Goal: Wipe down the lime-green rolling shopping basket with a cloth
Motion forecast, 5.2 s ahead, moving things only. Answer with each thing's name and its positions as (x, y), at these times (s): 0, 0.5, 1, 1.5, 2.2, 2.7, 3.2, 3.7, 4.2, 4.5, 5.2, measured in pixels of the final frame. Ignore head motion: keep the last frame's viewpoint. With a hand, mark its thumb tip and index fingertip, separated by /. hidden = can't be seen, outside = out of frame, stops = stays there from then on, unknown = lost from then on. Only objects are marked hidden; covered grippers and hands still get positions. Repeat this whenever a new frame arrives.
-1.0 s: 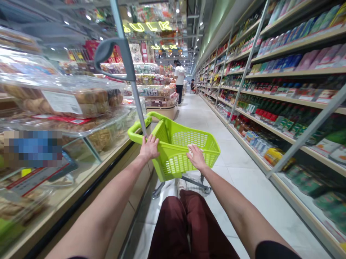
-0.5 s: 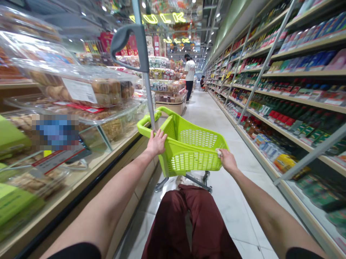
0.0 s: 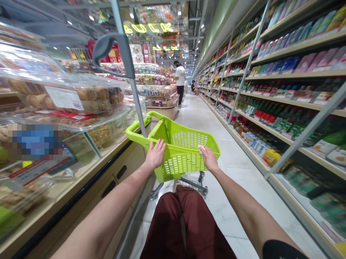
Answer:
small white cloth: (201, 149) (196, 148) (181, 147) (183, 147) (177, 145) (206, 149) (204, 150) (181, 151) (177, 154) (197, 145) (206, 150)
left hand: (160, 155)/(165, 143) (159, 156)/(163, 143) (157, 156)/(160, 144) (153, 156)/(156, 142) (156, 155)/(159, 142) (156, 156)/(159, 143) (155, 158)/(159, 144) (164, 156)/(165, 144) (180, 151)/(179, 152) (174, 154)/(174, 149) (150, 156)/(154, 142)
right hand: (203, 155)/(199, 148) (200, 156)/(195, 148) (185, 154)/(180, 146) (188, 155)/(184, 146) (181, 153)/(176, 148) (207, 156)/(203, 150) (205, 156)/(202, 149) (184, 153)/(181, 146) (180, 150)/(178, 147) (199, 153)/(199, 145) (208, 156)/(203, 149)

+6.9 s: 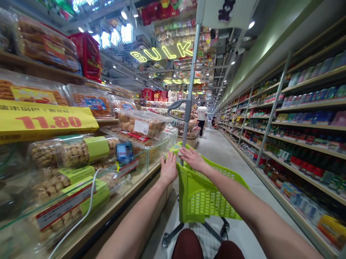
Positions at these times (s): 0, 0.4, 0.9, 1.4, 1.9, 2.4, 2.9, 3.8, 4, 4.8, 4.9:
lime-green rolling shopping basket: (205, 187) (207, 186) (206, 183) (205, 173) stops
small white cloth: (181, 152) (181, 153) (181, 154) (181, 161) (186, 162) (195, 165) (201, 169) (218, 192) (220, 183) (237, 199) (238, 199)
left hand: (174, 169)/(176, 154) (172, 170)/(173, 156) (176, 172)/(177, 158) (173, 183)/(174, 169) (179, 187)/(180, 174) (186, 188)/(187, 175) (193, 189)/(194, 176) (212, 199)/(213, 187) (214, 197)/(215, 184) (227, 204)/(229, 192) (227, 204)/(229, 192)
right hand: (185, 158)/(178, 155) (185, 158)/(179, 154) (185, 158)/(179, 154) (184, 168)/(179, 162) (189, 171)/(183, 166) (196, 175)/(192, 169) (204, 179)/(198, 172) (220, 199)/(215, 192) (224, 193)/(219, 185) (242, 208)/(236, 197) (243, 207)/(237, 197)

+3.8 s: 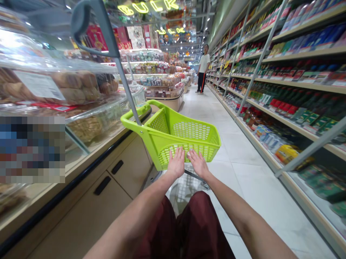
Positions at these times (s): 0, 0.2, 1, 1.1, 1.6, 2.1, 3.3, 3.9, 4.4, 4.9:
small white cloth: (190, 153) (191, 145) (210, 155) (211, 155) (212, 155) (201, 157) (183, 147) (173, 138) (160, 137) (146, 136)
left hand: (181, 163)/(184, 150) (183, 160)/(186, 147) (198, 164)/(201, 151) (198, 164)/(201, 152) (194, 162)/(197, 150) (186, 161)/(189, 150) (172, 157)/(176, 146) (161, 152)/(165, 141) (151, 151)/(154, 140) (136, 152)/(139, 140)
right hand: (192, 159)/(187, 154) (195, 154)/(190, 147) (213, 162)/(209, 154) (214, 162)/(210, 153) (216, 163)/(212, 154) (203, 162)/(198, 155) (187, 156)/(181, 149) (177, 149)/(171, 141) (164, 148)/(157, 140) (153, 146)/(145, 138)

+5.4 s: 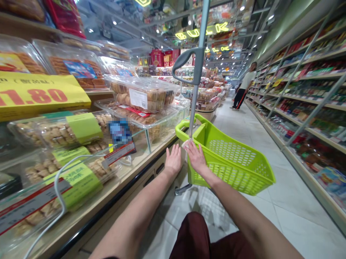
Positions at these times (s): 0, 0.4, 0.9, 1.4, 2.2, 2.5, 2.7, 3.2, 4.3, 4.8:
lime-green rolling shopping basket: (222, 158) (222, 158) (222, 157) (226, 169) (227, 173) (227, 179) (229, 179) (225, 167) (213, 170) (204, 170)
small white cloth: (187, 144) (188, 153) (197, 139) (209, 151) (209, 155) (201, 158) (203, 158) (222, 156) hidden (231, 158)
left hand: (178, 160)/(181, 148) (180, 156)/(182, 143) (183, 147)/(186, 134) (186, 161)/(188, 147) (184, 157)/(185, 152) (184, 161)/(184, 157) (185, 164)/(184, 160) (206, 166)/(207, 162) (244, 183)/(235, 166) (221, 175)/(213, 156)
right hand: (191, 155)/(185, 148) (193, 160)/(186, 153) (202, 147)/(196, 138) (214, 160)/(209, 151) (213, 164)/(208, 152) (203, 172)/(199, 155) (204, 174)/(202, 157) (223, 166)/(219, 152) unknown

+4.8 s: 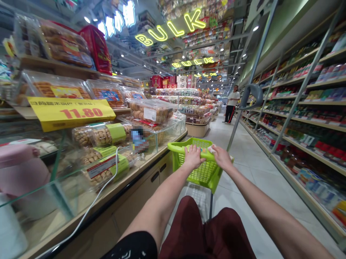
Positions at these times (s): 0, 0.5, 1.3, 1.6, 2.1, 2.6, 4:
small white cloth: (211, 149) (223, 149) (200, 147) (211, 150) (209, 151) (203, 148) (201, 154)
left hand: (205, 158)/(200, 148) (200, 156)/(195, 147) (192, 156)/(191, 146) (185, 154)/(183, 146) (176, 156)/(178, 146) (176, 158)/(178, 147) (198, 156)/(200, 146)
right hand: (216, 153)/(211, 148) (225, 155)/(220, 148) (203, 159)/(197, 149) (211, 161)/(206, 150) (212, 162)/(205, 154) (207, 160)/(200, 152) (204, 150)/(206, 141)

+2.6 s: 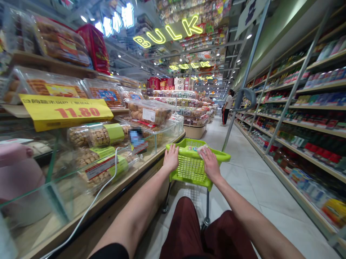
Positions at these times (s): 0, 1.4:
left hand: (176, 159)/(178, 147) (198, 157)/(200, 147)
right hand: (206, 161)/(200, 152) (204, 150)/(206, 142)

